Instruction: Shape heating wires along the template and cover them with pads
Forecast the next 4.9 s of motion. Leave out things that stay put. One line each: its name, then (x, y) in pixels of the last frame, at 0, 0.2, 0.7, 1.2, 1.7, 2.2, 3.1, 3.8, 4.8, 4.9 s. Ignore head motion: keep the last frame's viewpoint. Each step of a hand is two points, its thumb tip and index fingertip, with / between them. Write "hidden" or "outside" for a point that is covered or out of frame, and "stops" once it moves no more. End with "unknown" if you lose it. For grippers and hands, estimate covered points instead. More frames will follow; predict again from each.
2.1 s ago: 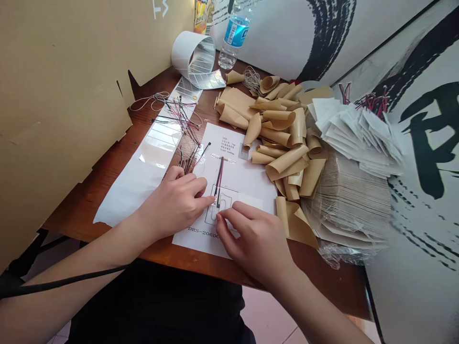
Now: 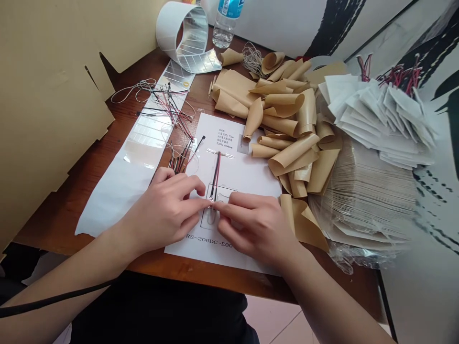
white folding adhesive pad: (222, 196) (222, 196) (222, 196) (222, 196) (222, 196) (222, 196) (239, 215) (220, 217) stops
heating wire with red and black leads: (216, 180) (214, 178) (214, 176) (214, 179) (216, 178) (215, 184) (215, 179) (207, 200) (208, 187) (207, 187)
left hand: (199, 201)/(209, 203) (199, 199)/(206, 207) (197, 193)/(203, 201) (191, 191)/(201, 199) (197, 185)/(216, 189) (211, 198)/(213, 190) (212, 206)/(210, 194) (220, 183)/(214, 185) (208, 197)/(211, 188) (207, 197)/(211, 188)
right hand: (223, 210)/(216, 216) (221, 214)/(214, 221) (217, 215)/(211, 219) (221, 204)/(212, 208) (221, 211)/(212, 214) (264, 180)/(252, 179) (246, 182)/(248, 197) (208, 244)/(212, 194) (206, 237)/(208, 201) (205, 236)/(207, 201)

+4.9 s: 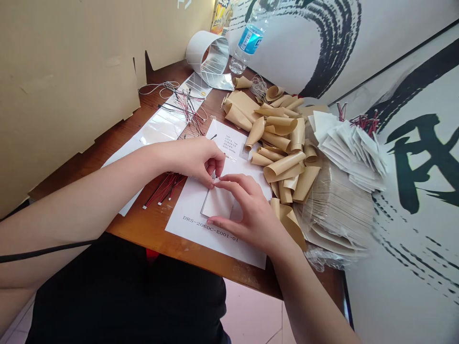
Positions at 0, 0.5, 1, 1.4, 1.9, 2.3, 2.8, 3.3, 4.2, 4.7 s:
left hand: (211, 186)/(215, 180) (209, 186)/(213, 180) (211, 198)/(219, 172) (216, 178)/(220, 170) (226, 193)/(229, 180) (230, 185)/(231, 170) (221, 210)/(232, 177) (218, 189)/(225, 175) (218, 205)/(222, 183) (216, 183)/(218, 174)
right hand: (206, 218)/(212, 188) (208, 211)/(211, 191) (203, 208)/(225, 179) (215, 192)/(236, 175) (221, 197)/(245, 186) (230, 184)/(248, 185) (212, 208)/(239, 196) (226, 192)/(243, 195) (226, 190)/(249, 194) (218, 199)/(244, 200)

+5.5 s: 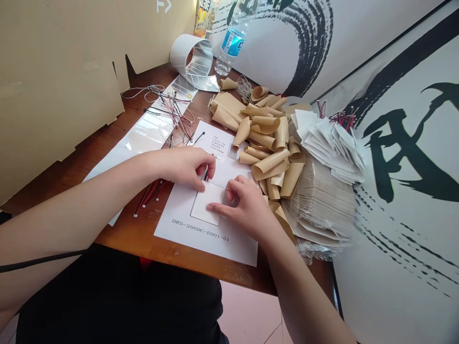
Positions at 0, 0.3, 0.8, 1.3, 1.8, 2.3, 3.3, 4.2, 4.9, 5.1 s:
heating wire with red and black leads: (207, 173) (207, 173) (207, 173) (207, 173) (207, 173) (207, 173) (212, 169) (214, 173) stops
left hand: (203, 189)/(206, 180) (201, 200)/(208, 178) (202, 218)/(214, 181) (219, 202)/(218, 173) (222, 184)/(213, 174) (224, 186)/(234, 187) (205, 158)/(220, 155) (232, 164)/(224, 170) (237, 162)/(228, 169) (239, 160)/(230, 168)
right hand: (208, 205)/(232, 203) (204, 209)/(229, 200) (202, 212)/(225, 185) (217, 198)/(227, 186) (225, 187)/(227, 188) (244, 172)/(241, 173) (233, 181)/(229, 188) (212, 196)/(217, 186) (213, 193)/(219, 190) (214, 192)/(217, 190)

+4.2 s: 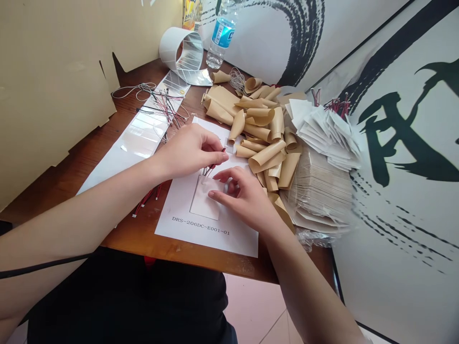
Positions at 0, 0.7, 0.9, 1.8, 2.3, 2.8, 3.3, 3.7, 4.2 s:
white folding adhesive pad: (207, 197) (207, 198) (207, 198) (207, 201) (209, 202) (222, 197) (225, 173) (219, 176) (219, 169)
heating wire with red and black leads: (209, 169) (210, 170) (211, 170) (224, 164) (227, 161) (231, 152) (222, 129) (216, 129) (214, 122)
left hand: (227, 159)/(221, 165) (232, 156)/(223, 164) (234, 154)/(225, 163) (216, 196)/(195, 188) (215, 195)/(197, 190) (232, 187)/(210, 189) (228, 156)/(220, 165) (228, 157)/(215, 166) (228, 164)/(222, 166)
right hand: (210, 192)/(214, 182) (211, 189)/(217, 186) (211, 188)/(214, 186) (214, 185)/(216, 193) (214, 186)/(218, 191) (227, 176)/(227, 183) (222, 187)/(220, 175) (218, 186)/(218, 189) (213, 184)/(224, 192)

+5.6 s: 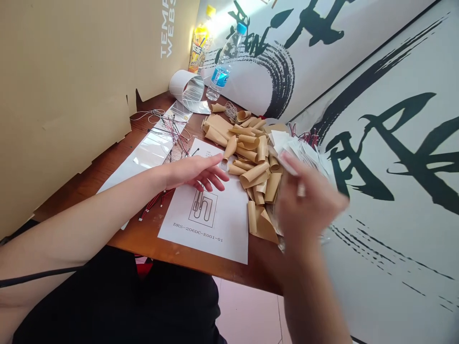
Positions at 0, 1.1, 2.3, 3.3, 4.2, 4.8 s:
roll strip of silver foil stickers: (156, 144) (156, 144) (159, 147) (216, 142) (233, 167) (243, 165)
loose bunch of thin wires: (170, 126) (170, 126) (170, 126) (170, 126) (195, 147) (196, 138)
left hand: (229, 151)/(227, 183) (195, 121)/(196, 133) (158, 144)/(147, 120) (200, 151)/(192, 157) (201, 162)/(208, 170) (201, 145)/(204, 147)

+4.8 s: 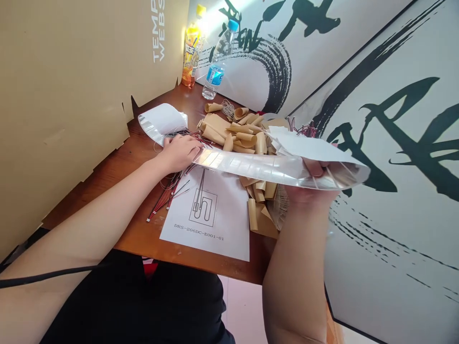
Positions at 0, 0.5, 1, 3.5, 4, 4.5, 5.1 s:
roll strip of silver foil stickers: (240, 164) (212, 174) (179, 185) hidden (136, 166) (144, 157) (148, 153)
left hand: (199, 147)/(203, 148) (192, 137)/(191, 139) (188, 149)/(190, 148) unknown

